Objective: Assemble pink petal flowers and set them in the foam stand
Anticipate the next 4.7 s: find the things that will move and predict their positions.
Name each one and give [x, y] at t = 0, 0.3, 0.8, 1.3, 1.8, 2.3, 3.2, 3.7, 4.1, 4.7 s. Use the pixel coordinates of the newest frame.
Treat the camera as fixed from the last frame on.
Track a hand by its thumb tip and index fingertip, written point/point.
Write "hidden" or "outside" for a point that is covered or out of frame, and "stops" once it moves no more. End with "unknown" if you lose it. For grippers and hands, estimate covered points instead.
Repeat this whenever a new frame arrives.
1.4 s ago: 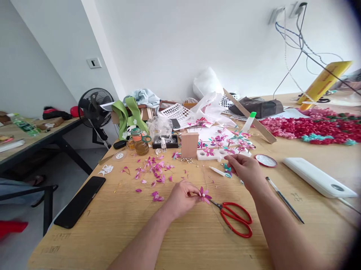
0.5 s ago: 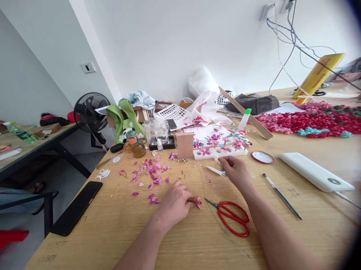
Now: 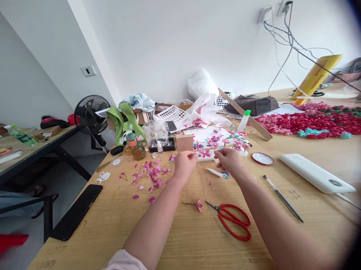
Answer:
left hand: [197, 155]/[199, 156] [200, 151]/[198, 152] [198, 150]/[198, 152] [199, 152]/[199, 153] [199, 152]/[200, 156] [200, 153]/[202, 156] [201, 152]/[203, 156] [201, 150]/[203, 157] [202, 150]/[203, 158] [205, 151]/[205, 154]
right hand: [214, 153]/[215, 157] [206, 150]/[210, 156] [201, 152]/[204, 153] [204, 153]/[206, 154] [204, 152]/[206, 153] [206, 153]/[206, 153] [206, 152]/[205, 153] [206, 150]/[206, 154] [208, 146]/[209, 150] [199, 149]/[205, 151]

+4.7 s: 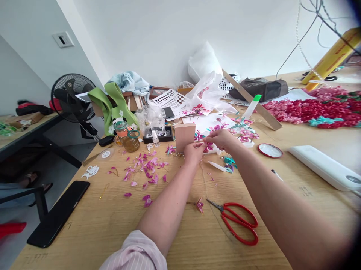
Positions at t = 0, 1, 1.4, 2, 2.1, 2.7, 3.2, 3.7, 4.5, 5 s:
left hand: [207, 142]/[207, 146] [208, 141]/[207, 145] [206, 143]/[207, 145] [206, 141]/[207, 145] [205, 142]/[206, 144] [196, 144]/[202, 148] [198, 147]/[202, 150] [198, 148]/[201, 150] [198, 149]/[201, 152] [201, 214]/[199, 205]
right hand: [201, 140]/[207, 143] [203, 142]/[207, 144] [204, 142]/[208, 145] [204, 141]/[208, 144] [204, 142]/[208, 144] [205, 142]/[209, 144] [208, 139]/[211, 143] [222, 145]/[224, 151] [231, 159]/[231, 164] [244, 180]/[241, 185]

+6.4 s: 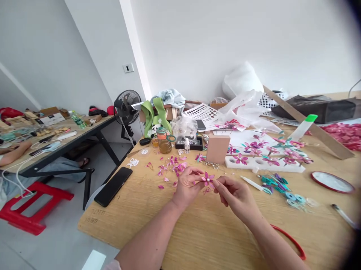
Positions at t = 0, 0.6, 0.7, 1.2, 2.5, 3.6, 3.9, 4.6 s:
left hand: [209, 182]/[209, 180] [209, 183]/[209, 186] [209, 184]/[208, 187] [210, 185]/[209, 190] [212, 187]/[209, 186] [211, 186]/[210, 189] [210, 184]/[209, 187] [211, 186]/[211, 190]

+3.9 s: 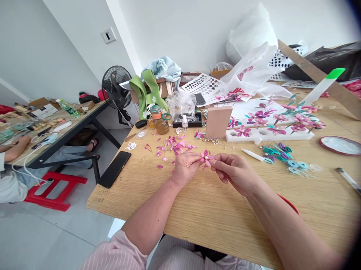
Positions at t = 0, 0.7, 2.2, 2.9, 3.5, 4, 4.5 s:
right hand: [208, 163]/[214, 169] [214, 156]/[218, 167] [210, 161]/[216, 170] [208, 164]/[216, 169] [214, 160]/[218, 168] stops

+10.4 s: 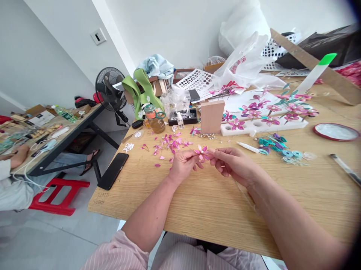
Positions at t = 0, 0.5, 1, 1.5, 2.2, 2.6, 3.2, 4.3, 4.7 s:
pink petal flower with stem: [202, 153] [203, 154] [201, 153] [200, 153] [203, 157] [209, 171] [209, 167] [204, 161] [204, 162]
left hand: [204, 157]/[206, 158] [204, 156]/[205, 158] [200, 155]/[203, 159] [201, 153]/[201, 156] [206, 160]/[204, 165] [209, 174]/[211, 176] [208, 170]/[209, 169] [204, 163]/[207, 164] [207, 167]/[209, 168]
right hand: [208, 152]/[211, 161] [206, 155]/[212, 162] [205, 154]/[210, 163] [202, 155]/[207, 163] [211, 146]/[210, 154] [206, 159]/[206, 165] [205, 155]/[208, 162] [207, 157]/[202, 153] [204, 159]/[201, 153]

